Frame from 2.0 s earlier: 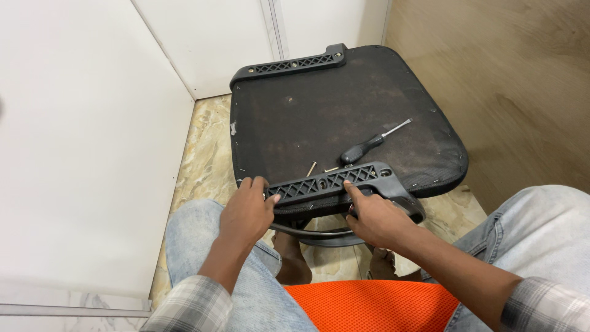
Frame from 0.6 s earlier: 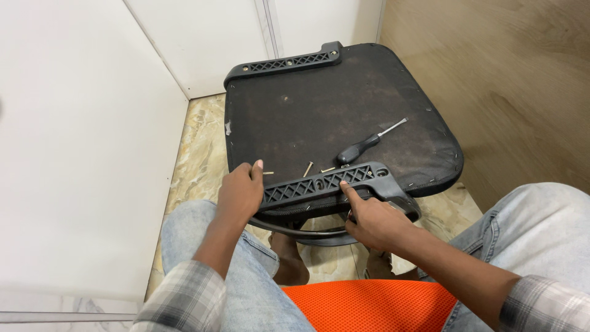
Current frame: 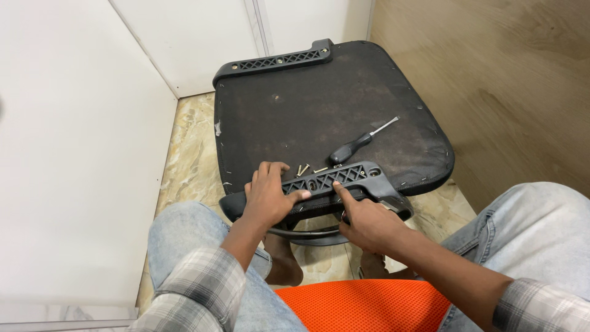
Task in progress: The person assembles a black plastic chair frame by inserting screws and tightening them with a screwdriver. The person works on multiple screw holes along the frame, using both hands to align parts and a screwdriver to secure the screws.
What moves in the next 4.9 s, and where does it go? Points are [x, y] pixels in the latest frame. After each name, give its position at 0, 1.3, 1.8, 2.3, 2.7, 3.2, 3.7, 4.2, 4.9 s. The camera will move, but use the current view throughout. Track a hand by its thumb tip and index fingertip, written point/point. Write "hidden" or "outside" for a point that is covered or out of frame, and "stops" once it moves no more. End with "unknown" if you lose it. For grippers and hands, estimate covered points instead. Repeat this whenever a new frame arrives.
black chair seat: [328, 122] [341, 118] [346, 122] [357, 118] [354, 117] [350, 113] [362, 103] stops
red and black screwdriver: hidden [427, 219] [417, 204] [418, 202] [420, 198] [420, 158] [400, 135] [386, 150] [382, 139]
left hand: [307, 196]/[286, 169] [294, 221]/[283, 184] [293, 222]/[281, 183] [292, 221]/[282, 182] [293, 221]/[282, 182] [294, 226]/[283, 184] [338, 202]/[333, 178] [346, 204]/[347, 179] [333, 196]/[352, 183]
right hand: [346, 227]/[343, 182] [355, 206]/[358, 193] [354, 196]/[356, 194] [357, 199]/[356, 196] [358, 196]/[355, 193] [393, 142]/[394, 128] [393, 121]/[406, 112] [375, 137]/[386, 127] [374, 130]/[384, 116]

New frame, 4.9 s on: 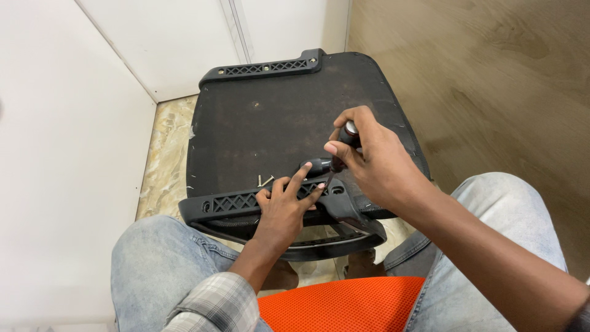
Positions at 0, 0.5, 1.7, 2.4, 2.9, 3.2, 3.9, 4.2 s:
red and black screwdriver: [340, 155] [321, 166] [322, 164] [325, 166] [331, 168] [327, 162] [320, 168] [321, 166]
left hand: [304, 207]/[323, 193] [308, 210]/[317, 193] [330, 174]/[316, 160] [326, 175]/[333, 158] [331, 179]/[332, 163] [327, 172]/[323, 157] [328, 178]/[323, 163] [324, 172]/[321, 160]
right hand: [331, 147]/[342, 132] [323, 158]/[296, 138] [320, 163]/[311, 138] [326, 166]/[320, 148] [335, 169]/[322, 152] [324, 161]/[318, 139] [318, 169]/[316, 149] [309, 174]/[313, 147]

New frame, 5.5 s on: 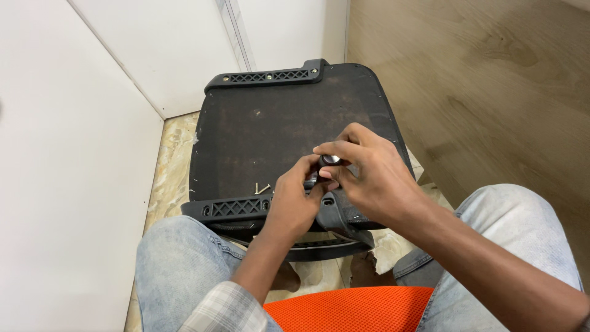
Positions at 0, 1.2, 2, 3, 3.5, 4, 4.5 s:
left hand: [328, 182]/[325, 162] [329, 177]/[316, 170] [333, 180]/[320, 165] [333, 178]/[324, 171] [320, 173]/[317, 160] [326, 175]/[312, 164] [326, 172]/[324, 164]

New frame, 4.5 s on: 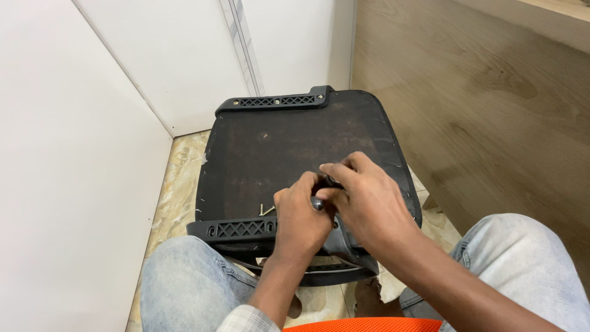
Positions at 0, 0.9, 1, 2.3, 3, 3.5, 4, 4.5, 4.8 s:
black plastic lattice armrest: [269, 228] [269, 228] [269, 228] [271, 225] [279, 226] [274, 224] [274, 219] [279, 228] [281, 233]
black chair seat: [305, 160] [305, 160] [305, 160] [305, 160] [320, 161] [318, 163] [320, 162] [325, 172] [334, 178]
red and black screwdriver: [328, 186] [332, 188] [330, 187] [375, 213] hidden hidden hidden [351, 180] [356, 194]
left hand: [327, 196]/[325, 189] [330, 195]/[326, 184] [332, 195]/[320, 187] [313, 238]/[298, 206] [320, 239]/[314, 215] [316, 238]/[306, 213] [313, 236]/[305, 209] [321, 245]/[320, 218] [324, 256]/[334, 233]
right hand: [326, 192]/[326, 170] [326, 194]/[327, 172] [326, 190]/[321, 171] [348, 222]/[355, 207] [339, 269]/[356, 216] [331, 267]/[349, 220] [332, 260]/[346, 215] [335, 160]/[353, 152] [339, 174]/[357, 164]

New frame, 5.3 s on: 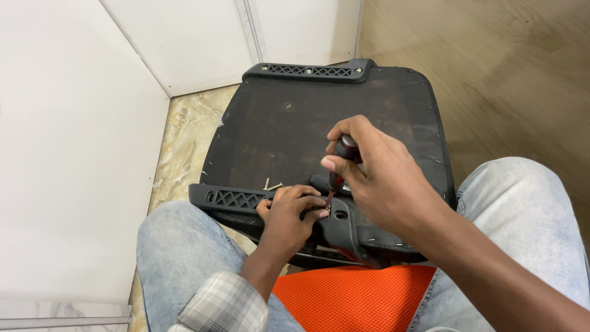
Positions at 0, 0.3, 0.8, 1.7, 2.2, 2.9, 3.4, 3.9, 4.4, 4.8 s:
red and black screwdriver: [340, 169] [335, 167] [320, 170] [313, 171] [307, 182] [323, 178] [328, 174] [326, 173] [327, 175] [339, 175]
left hand: [327, 215]/[325, 209] [328, 213]/[327, 208] [328, 219]/[320, 206] [323, 217]/[322, 213] [320, 193]/[317, 182] [334, 187]/[335, 168] [329, 190]/[333, 163] [329, 186]/[329, 164] [336, 184]/[322, 169] [344, 191]/[336, 168]
right hand: [323, 158]/[334, 141] [318, 167]/[322, 142] [314, 185]/[304, 143] [304, 184]/[295, 161] [294, 194]/[287, 158] [317, 186]/[309, 157] [320, 185]/[318, 150] [317, 189]/[315, 149] [311, 194]/[311, 157] [318, 189]/[323, 154]

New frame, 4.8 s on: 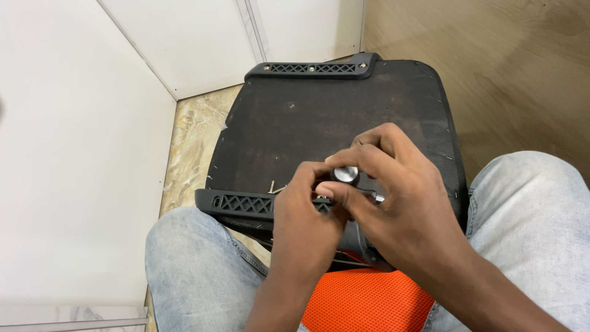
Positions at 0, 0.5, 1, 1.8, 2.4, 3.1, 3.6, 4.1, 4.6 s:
red and black screwdriver: [344, 179] [335, 173] [333, 181] [322, 182] [320, 175] [325, 177] [328, 168] [327, 175] [324, 172]
left hand: [350, 194]/[341, 171] [347, 191]/[336, 152] [348, 195]/[335, 175] [338, 205]/[334, 206] [331, 213]/[335, 213] [334, 221]/[332, 217] [337, 217]/[337, 207] stops
right hand: [323, 195]/[326, 158] [332, 189]/[323, 153] [327, 195]/[323, 162] [315, 194]/[308, 158] [316, 185]/[309, 156] [314, 188]/[310, 154] [323, 183]/[315, 155] [313, 187]/[312, 152] [323, 185]/[313, 153]

